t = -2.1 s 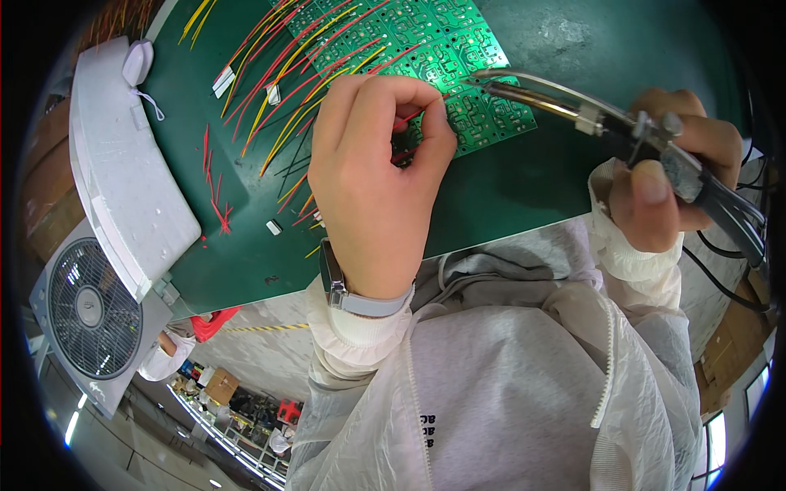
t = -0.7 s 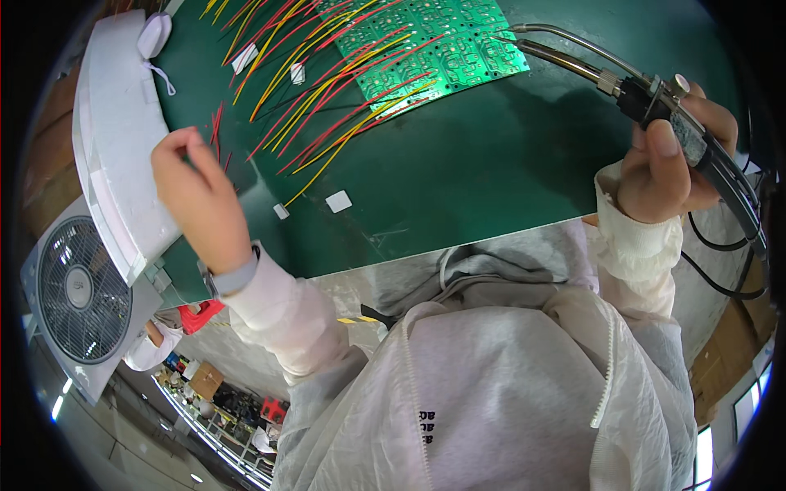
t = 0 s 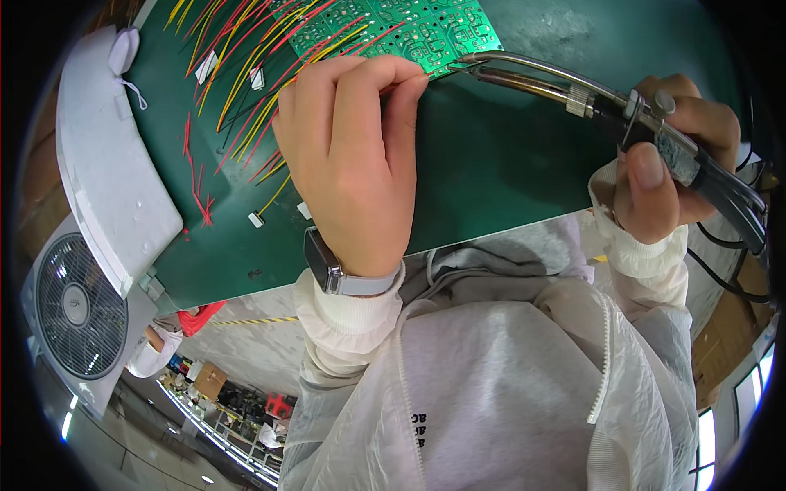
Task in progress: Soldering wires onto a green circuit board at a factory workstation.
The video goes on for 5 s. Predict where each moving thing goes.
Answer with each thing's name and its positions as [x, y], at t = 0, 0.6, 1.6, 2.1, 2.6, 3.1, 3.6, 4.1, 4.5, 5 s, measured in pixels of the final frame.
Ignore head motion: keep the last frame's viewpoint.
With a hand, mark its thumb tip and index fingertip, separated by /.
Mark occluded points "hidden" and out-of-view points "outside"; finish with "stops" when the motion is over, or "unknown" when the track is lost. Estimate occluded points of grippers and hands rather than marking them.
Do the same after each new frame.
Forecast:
soldering iron with solder feed tube: [632, 123] [620, 114] [610, 126] [625, 129] [675, 33] hidden hidden hidden hidden hidden
left hand: [403, 74]/[394, 70] [401, 71]/[393, 71] [416, 86]/[407, 73] [410, 70]/[402, 65] [429, 85]/[414, 35] [304, 20]/outside outside [75, 208]/[63, 208] [126, 202]/[127, 203] [123, 201]/[123, 202]
right hand: [642, 153]/[671, 107] [624, 137]/[652, 88] [609, 155]/[656, 103] [629, 158]/[668, 105] [664, 29]/[682, 23] unknown

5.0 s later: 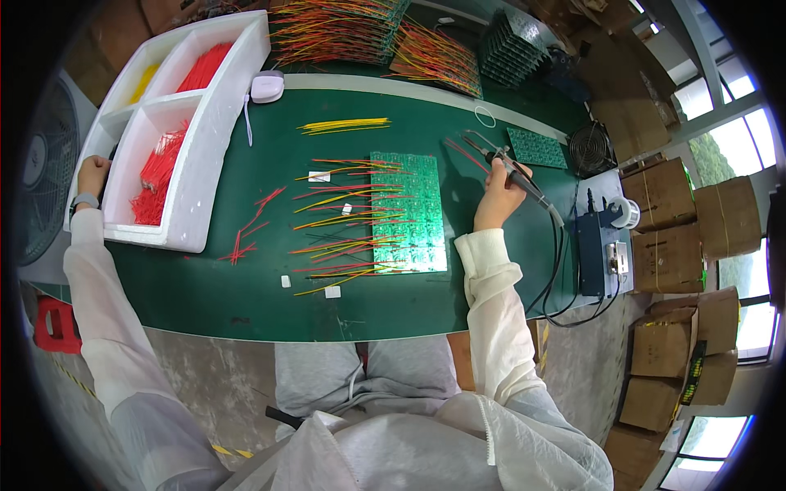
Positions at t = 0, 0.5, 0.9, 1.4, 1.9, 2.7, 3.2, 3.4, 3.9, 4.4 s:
soldering iron with solder feed tube: [506, 164] [502, 161] [501, 161] [498, 162] [503, 163] [499, 167] [492, 184] [488, 185] [486, 188] [483, 191]
small bunch of black wires: hidden hidden hidden [411, 125] [393, 133] [386, 165] stops
left hand: [107, 162]/[105, 163] [104, 157]/[104, 154] [112, 119]/[121, 109] [404, 112]/[417, 112] [383, 131]/[394, 128] [404, 165]/[400, 162] [400, 165]/[399, 159] [400, 166]/[401, 161] [408, 173]/[402, 166] [403, 169]/[396, 164]
right hand: [498, 158]/[505, 162] [491, 156]/[500, 160] [491, 154]/[500, 160] [488, 155]/[497, 161] [493, 159]/[503, 164] [490, 161]/[501, 166] [483, 182]/[499, 183] [483, 181]/[496, 182] [481, 183]/[492, 184] [479, 185]/[492, 192]

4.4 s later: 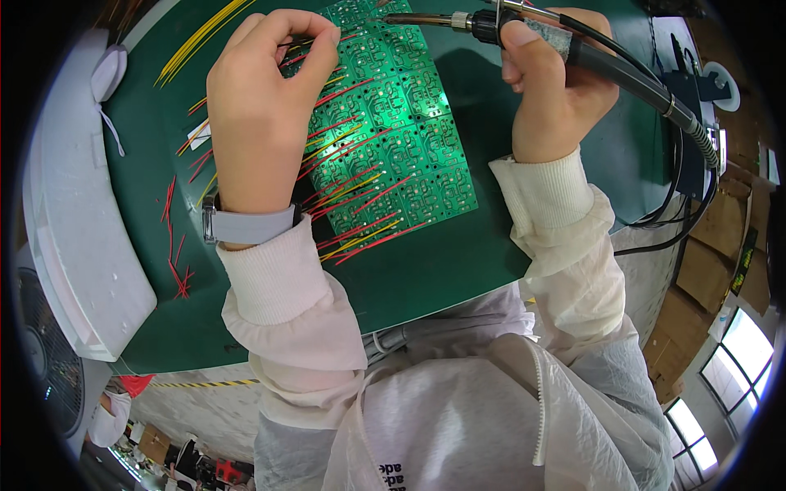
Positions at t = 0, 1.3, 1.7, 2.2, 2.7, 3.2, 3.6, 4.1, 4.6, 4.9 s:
soldering iron with solder feed tube: [523, 33] hidden [513, 36] [506, 40] [512, 43] [521, 39] [524, 31] [552, 42] [553, 88] [544, 90]
small bunch of black wires: [305, 47] [305, 46] [303, 47] [313, 43] [316, 44] [315, 43] [307, 34] [301, 26] [350, 52] [374, 67]
left hand: [335, 35]/[319, 33] [338, 37]/[321, 35] [338, 37]/[320, 34] [347, 38]/[331, 32] [347, 40]/[336, 32] [348, 39]/[335, 31] [287, 23]/[293, 18] [296, 38]/[287, 29] [356, 78]/[348, 66] [366, 77]/[364, 59]

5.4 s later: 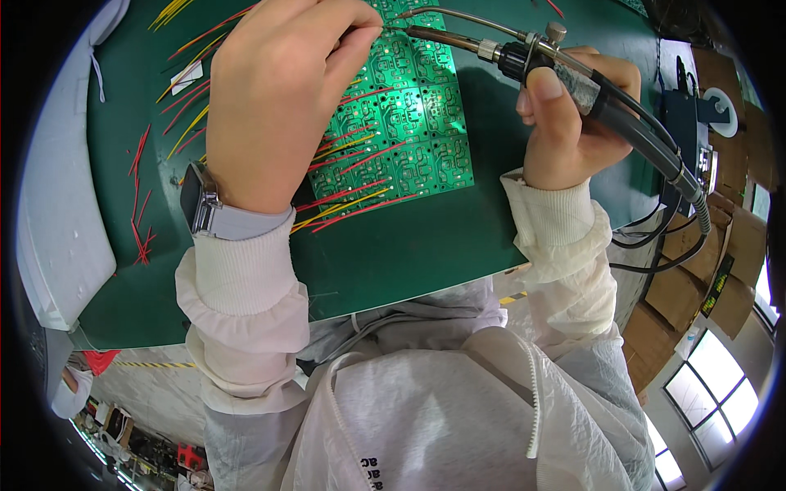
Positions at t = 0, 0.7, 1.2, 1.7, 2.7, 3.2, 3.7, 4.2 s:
soldering iron with solder feed tube: [550, 71] [547, 73] [544, 75] [550, 76] [582, 36] [575, 30] stops
right hand: [535, 68]/[571, 64] [529, 67]/[566, 65] [522, 76]/[568, 68] [518, 76]/[569, 65] [560, 25]/[588, 34] [552, 25]/[576, 31] stops

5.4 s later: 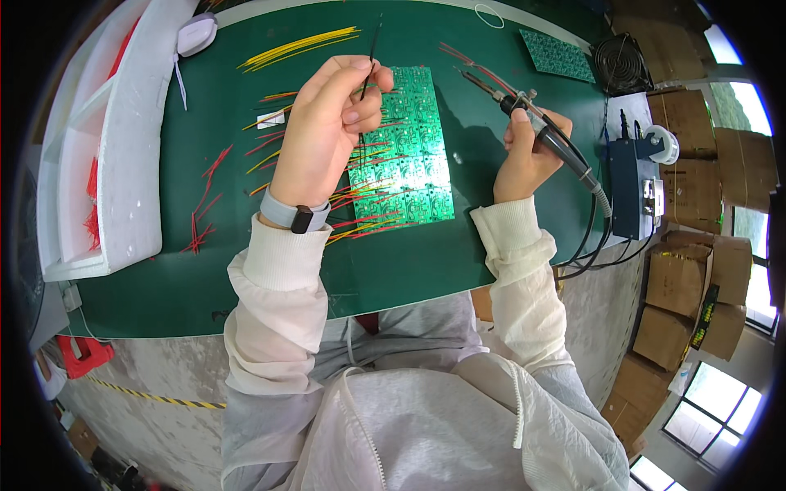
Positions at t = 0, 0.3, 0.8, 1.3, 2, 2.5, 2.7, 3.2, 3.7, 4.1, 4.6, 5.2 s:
soldering iron with solder feed tube: [528, 114] [528, 114] [520, 139] [514, 183] [505, 181] stops
small bunch of black wires: [367, 79] [390, 71] [377, 154] [375, 148] [368, 147] [368, 146] [367, 146] [371, 146] [383, 151] [385, 148] [392, 150] [391, 149]
left hand: [359, 65]/[378, 68] [383, 66]/[397, 68] [393, 157]/[389, 151] [386, 154]/[387, 150] [380, 151]/[378, 144] unknown
right hand: [518, 107]/[533, 113] [513, 110]/[530, 112] [512, 136]/[532, 134] [511, 185]/[524, 176] [496, 184]/[514, 171] [494, 181]/[519, 180] [493, 184]/[517, 181] [487, 174]/[515, 176] [496, 186]/[517, 172] stops

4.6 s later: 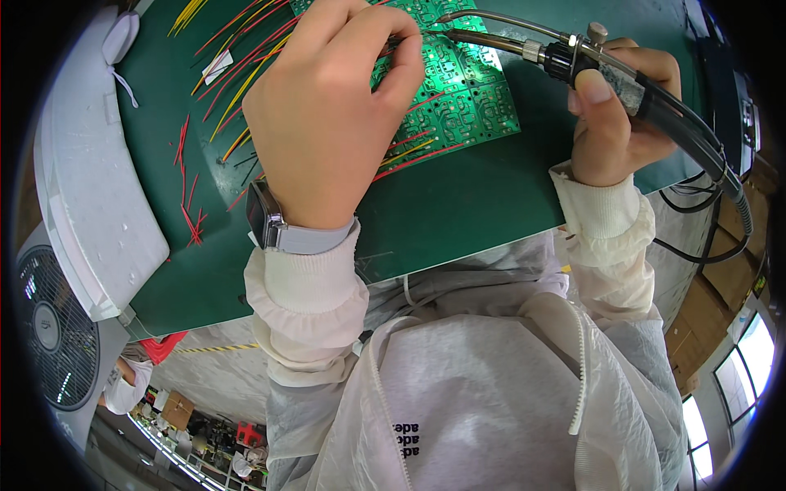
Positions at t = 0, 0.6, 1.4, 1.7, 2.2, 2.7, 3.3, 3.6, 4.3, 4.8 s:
soldering iron with solder feed tube: [596, 72] [594, 74] [593, 72] [592, 77] [588, 83] [613, 82] [611, 76] [597, 72] [607, 88] [620, 139]
small bunch of black wires: [393, 42] [391, 41] [389, 39] [391, 39] [394, 45] [396, 42] [328, 26] [382, 35] [391, 75] [397, 102]
right hand: [588, 73]/[612, 59] [584, 74]/[610, 58] [584, 74]/[610, 61] [583, 78]/[612, 65] [572, 87]/[610, 71] [608, 85]/[630, 70] [603, 74]/[625, 64] [593, 71]/[615, 62] [597, 86]/[625, 84] [618, 153]/[636, 120]

